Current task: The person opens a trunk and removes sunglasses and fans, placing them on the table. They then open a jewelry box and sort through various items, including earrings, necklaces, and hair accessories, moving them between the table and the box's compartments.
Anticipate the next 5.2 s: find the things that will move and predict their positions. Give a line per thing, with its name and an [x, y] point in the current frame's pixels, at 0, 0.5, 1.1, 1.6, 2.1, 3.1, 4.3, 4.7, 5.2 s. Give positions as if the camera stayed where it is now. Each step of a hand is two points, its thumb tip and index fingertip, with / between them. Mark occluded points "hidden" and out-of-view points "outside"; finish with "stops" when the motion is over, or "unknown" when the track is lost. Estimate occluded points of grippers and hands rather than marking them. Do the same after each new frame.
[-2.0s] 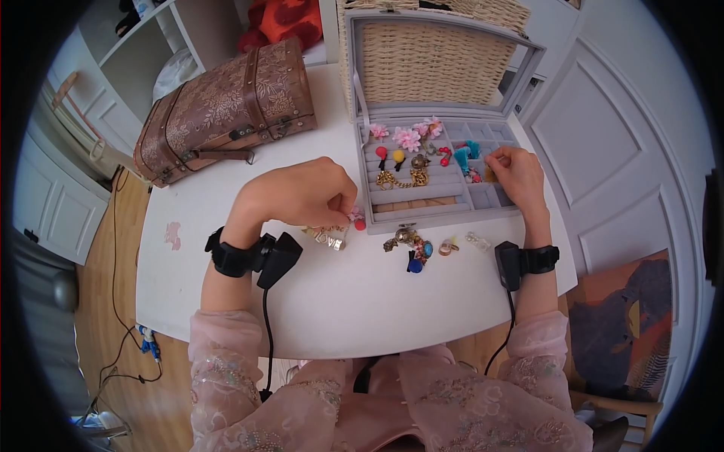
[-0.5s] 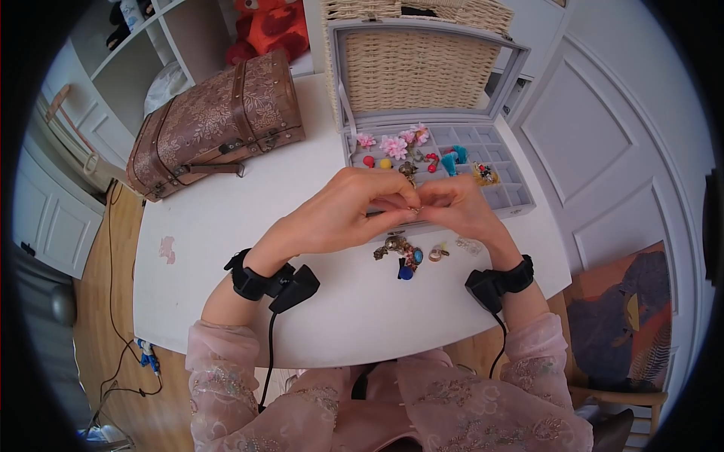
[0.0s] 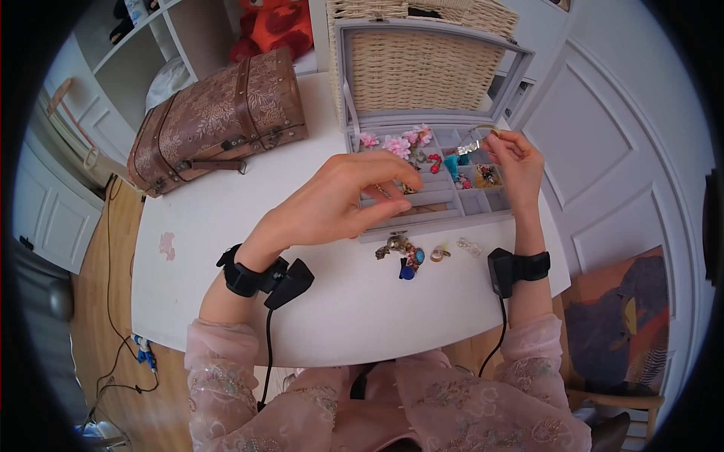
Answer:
silver dangling hair ornament: [469, 146] [483, 150] [484, 153] [481, 154] [480, 154] hidden hidden [481, 155] [481, 155]
small pink flower clip: [346, 226] [346, 226] [346, 226] [346, 226] [346, 226] [346, 226] [370, 210] [398, 205] [448, 153]
left hand: [402, 206]/[417, 187] [401, 208]/[411, 195] [393, 207]/[403, 193] [391, 206]/[398, 194] [389, 208]/[399, 195] [360, 217]/[361, 209] [354, 205]/[350, 203] [389, 201]/[384, 194] [389, 203]/[388, 194]
right hand: [489, 138]/[490, 135] [495, 141]/[498, 135] [482, 161]/[485, 158] [478, 163]/[484, 162] [495, 141]/[496, 140] [478, 158]/[478, 155] [469, 153]/[471, 146] [410, 215]/[401, 196] [451, 163]/[452, 162]

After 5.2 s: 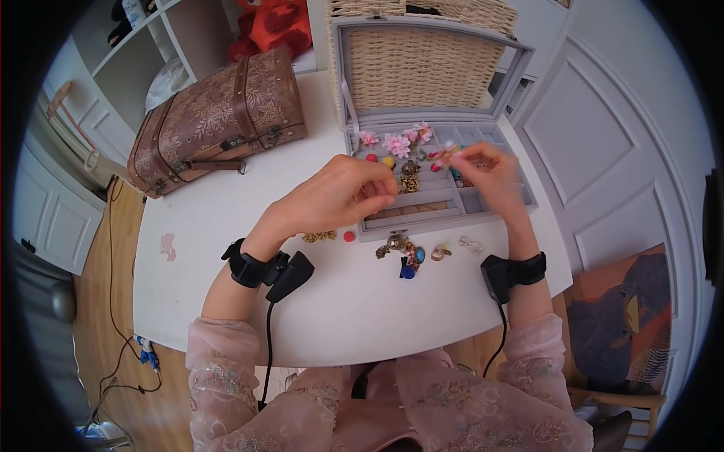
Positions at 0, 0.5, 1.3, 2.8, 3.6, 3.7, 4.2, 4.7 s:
small pink flower clip: [448, 151] [504, 150] hidden [499, 156] stops
red pompom earring: [348, 236] [348, 236] [348, 236] [405, 212] hidden hidden hidden hidden
gold chain necklace: [319, 235] [319, 235] [319, 235] [319, 235] [319, 235] [319, 235] [328, 219] [337, 217]
left hand: [387, 202]/[387, 193] [387, 202]/[386, 198] [359, 214]/[357, 212] [403, 223]/[404, 210] [307, 209]/[297, 199] [304, 216]/[294, 203] [317, 225]/[311, 208] [327, 215]/[328, 208]
right hand: [451, 161]/[452, 160] [507, 152]/[511, 154] [492, 150]/[493, 146] [410, 218]/[408, 215] [512, 171]/[518, 170] [512, 173]/[517, 171] [510, 171]/[514, 166] [479, 159]/[483, 158]

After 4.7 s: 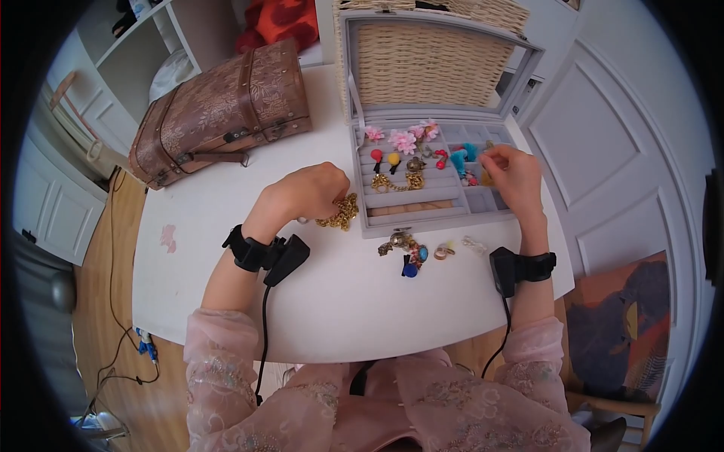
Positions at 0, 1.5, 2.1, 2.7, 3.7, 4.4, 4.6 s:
gold chain necklace: [340, 212] [429, 198] [503, 163] [503, 166] [474, 204] stops
left hand: [330, 210]/[331, 203] [391, 216]/[399, 200] [392, 215]/[394, 207] [391, 216]/[393, 208] [388, 217]/[388, 210] [322, 213]/[321, 200] [303, 219]/[296, 206]
right hand: [485, 158]/[490, 158] [451, 185]/[442, 179] [557, 145]/[539, 131] [537, 129]/[529, 127] [479, 221]/[487, 208] [485, 199]/[486, 193] [480, 202]/[484, 197]

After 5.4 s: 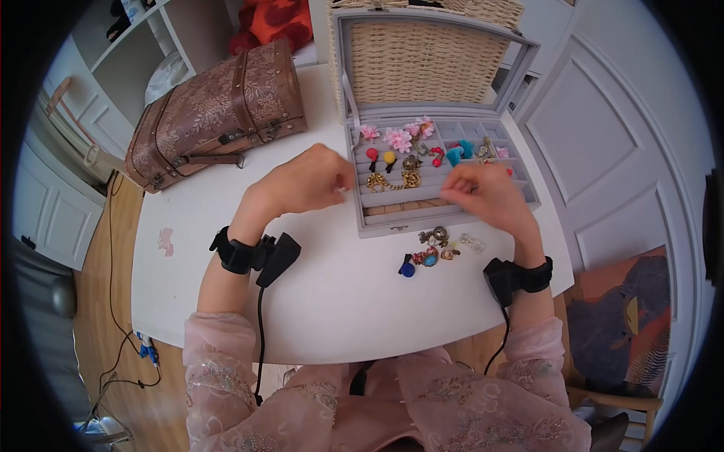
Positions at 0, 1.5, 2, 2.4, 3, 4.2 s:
silver ring: [343, 190] [494, 181] hidden hidden hidden hidden
left hand: [338, 199]/[342, 188] [400, 217]/[399, 207] [398, 230]/[396, 220] [398, 234]/[396, 220] [403, 254]/[398, 234] [405, 269]/[409, 250]
right hand: [447, 192]/[453, 187] [495, 183]/[508, 181] [485, 189]/[488, 179] [442, 228]/[446, 218] [453, 247]/[445, 234] [477, 195]/[477, 187]

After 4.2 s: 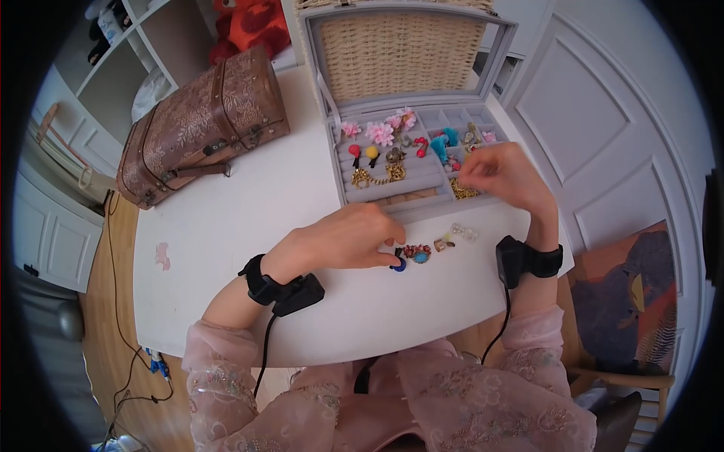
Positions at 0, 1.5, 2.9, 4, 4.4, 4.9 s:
turquoise and red brooch: [419, 253] [419, 253] [419, 253] [419, 253] [419, 253] [463, 119]
left hand: [394, 264]/[397, 244] [377, 275]/[384, 254] [331, 178]/[316, 200] [336, 185]/[320, 203] stops
right hand: [462, 183]/[463, 175] [443, 133]/[447, 122] [472, 230]/[473, 220] [422, 172]/[423, 168] [426, 262]/[421, 247] [462, 129]/[465, 118]

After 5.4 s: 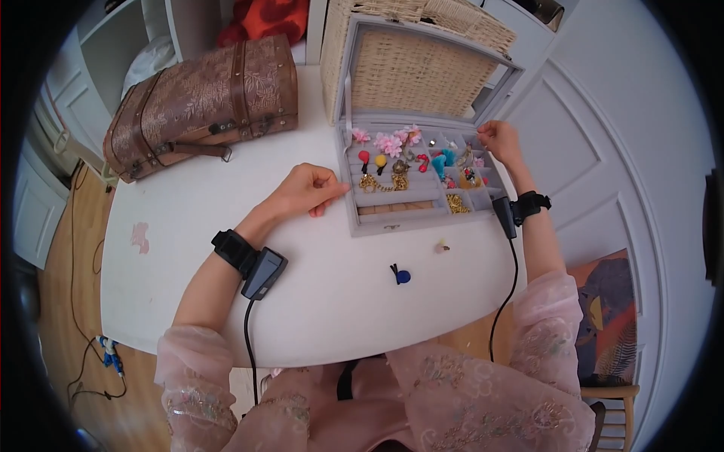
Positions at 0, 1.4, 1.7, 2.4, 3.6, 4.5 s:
blue pompom hair clip: [402, 276] [481, 179] [484, 192] [475, 196] [392, 205] [386, 207]
right hand: [480, 136]/[482, 131] [485, 189]/[482, 177] [490, 200]/[487, 190] [479, 206]/[478, 196] [395, 214]/[410, 200] [451, 233]/[447, 227]

